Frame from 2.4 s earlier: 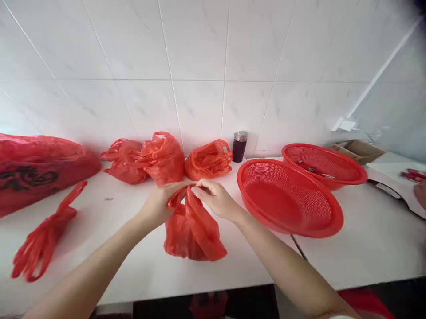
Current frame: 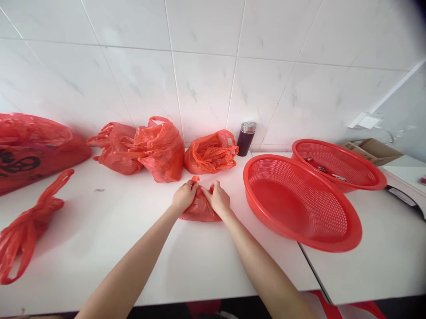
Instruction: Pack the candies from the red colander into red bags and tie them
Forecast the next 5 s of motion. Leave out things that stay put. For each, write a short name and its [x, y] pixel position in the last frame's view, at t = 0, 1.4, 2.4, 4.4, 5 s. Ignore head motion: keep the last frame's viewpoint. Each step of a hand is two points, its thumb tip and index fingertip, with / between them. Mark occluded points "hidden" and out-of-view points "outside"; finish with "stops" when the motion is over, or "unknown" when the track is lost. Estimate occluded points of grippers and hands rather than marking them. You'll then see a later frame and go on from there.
small red plastic bag: [200, 206] [200, 204] [204, 221] [30, 242] [23, 258]
left hand: [197, 187]/[193, 186] [189, 184]/[190, 191] [200, 211]/[206, 201] [34, 223]/[28, 224] [21, 240]/[19, 243]
right hand: [206, 187]/[212, 188] [216, 184]/[216, 185] [225, 182]/[228, 168] [196, 209]/[193, 210] [195, 209]/[192, 211]

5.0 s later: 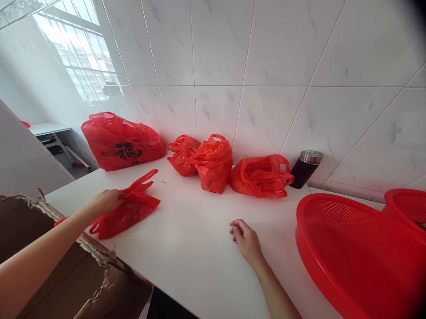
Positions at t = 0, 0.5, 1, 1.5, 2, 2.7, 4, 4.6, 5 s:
small red plastic bag: [126, 212] [113, 203] [126, 205] stops
small red plastic bag: hidden hidden hidden hidden hidden [279, 174] [232, 228] [234, 247] [235, 247]
red bag holding spare bags: [260, 176] [260, 176] [260, 176] [260, 176] [260, 176] [249, 168] [259, 173] stops
left hand: [125, 200]/[123, 201] [113, 189]/[112, 184] [165, 188]/[167, 170] [231, 230]/[237, 218] [255, 191]/[259, 174] [257, 179]/[251, 168] [230, 239]/[225, 214] [206, 230]/[204, 226] [208, 230]/[208, 215]
right hand: [234, 227]/[230, 228] [234, 227]/[230, 228] [233, 232]/[226, 231] outside [271, 183]/[268, 173] [294, 176]/[282, 178] [257, 228]/[253, 228] [266, 254]/[256, 251] [275, 276]/[262, 239]

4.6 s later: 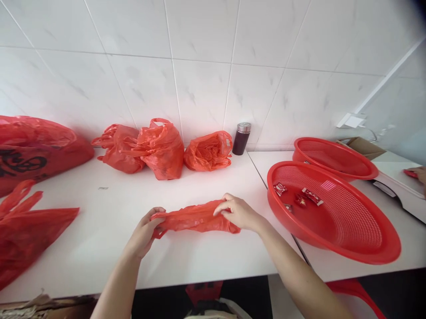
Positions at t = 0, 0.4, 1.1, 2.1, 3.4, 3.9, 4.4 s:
small red plastic bag: [196, 219] [199, 218] [203, 219] [236, 234] [218, 222] [221, 223] [225, 224]
handful of red candy packets: [280, 189] [280, 189] [280, 189] [279, 181] [233, 215] [235, 221] [235, 221]
handful of red wrapped candies: [310, 197] [310, 197] [310, 197] [310, 197] [310, 197] [308, 183] [295, 174]
left hand: [168, 216]/[165, 215] [169, 215]/[167, 203] [162, 217]/[172, 207] [209, 231]/[201, 208] [202, 223]/[185, 197] unknown
right hand: [222, 211]/[214, 213] [232, 224]/[220, 203] [239, 233]/[226, 208] [282, 190]/[275, 184] [244, 211]/[233, 201] [295, 185]/[296, 173] [295, 185]/[288, 177]

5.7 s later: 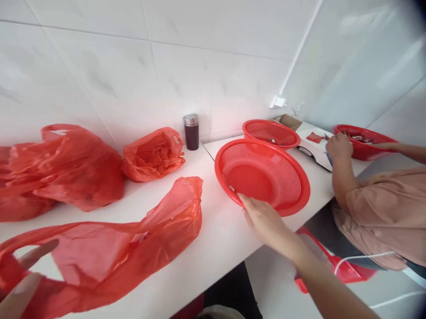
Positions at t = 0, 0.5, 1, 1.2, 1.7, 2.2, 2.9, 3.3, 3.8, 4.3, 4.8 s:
small red plastic bag: hidden hidden hidden [119, 273] [111, 282] [116, 253] [62, 313] [103, 277] [115, 239] [139, 245] [142, 229]
handful of red candy packets: hidden hidden hidden [131, 266] [141, 263] hidden hidden hidden hidden hidden hidden
small wrapped candy: [232, 189] [226, 190] [222, 162] [184, 199] hidden hidden hidden hidden hidden hidden hidden
right hand: [248, 210]/[236, 194] [233, 192]/[228, 184] [220, 164]/[218, 165] [175, 206]/[167, 207] [197, 223]/[188, 225] [203, 150]/[184, 156] [84, 182]/[7, 218] [112, 198]/[111, 191] [117, 185]/[102, 180] [137, 189]/[143, 199] [184, 168]/[189, 169]

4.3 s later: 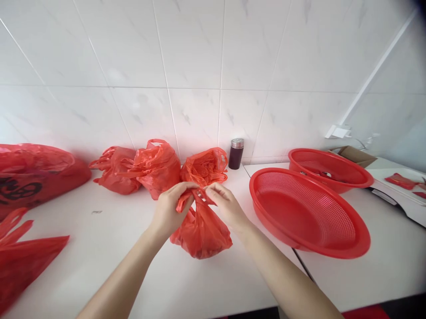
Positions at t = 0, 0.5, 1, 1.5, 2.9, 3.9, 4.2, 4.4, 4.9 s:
small red plastic bag: [201, 230] [195, 223] [190, 217] [196, 216] [194, 224] [192, 215] [200, 216] [201, 220] [187, 222]
left hand: [191, 197]/[200, 189] [167, 217]/[174, 224] [181, 210]/[181, 208] [184, 204]/[187, 209] [180, 215]/[187, 210] [170, 199]/[173, 209] [188, 199]/[189, 191] [197, 206]/[198, 206] [171, 214]/[178, 210]
right hand: [207, 188]/[207, 197] [232, 182]/[235, 184] [196, 211]/[197, 203] [204, 200]/[205, 209] [201, 212]/[202, 210] [211, 191]/[214, 191] [211, 191]/[211, 189] [213, 193]/[213, 189] [209, 196]/[211, 188]

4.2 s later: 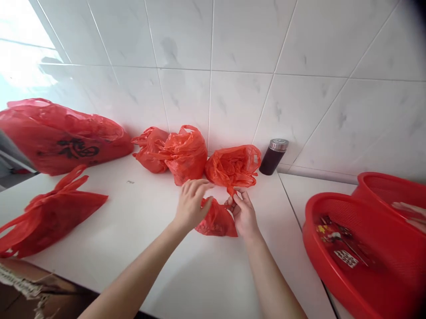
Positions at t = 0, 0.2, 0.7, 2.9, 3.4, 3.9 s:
small red plastic bag: [217, 219] [218, 229] [195, 229] hidden hidden hidden
red bag holding spare bags: [233, 167] [233, 167] [233, 167] [235, 170] [248, 194] [243, 186]
left hand: [208, 196]/[211, 187] [216, 206]/[217, 206] [187, 207]/[195, 205] unknown
right hand: [236, 195]/[236, 192] [237, 198]/[239, 193] [232, 201]/[236, 191] [259, 131]/[255, 140] [280, 156]/[271, 145] unknown

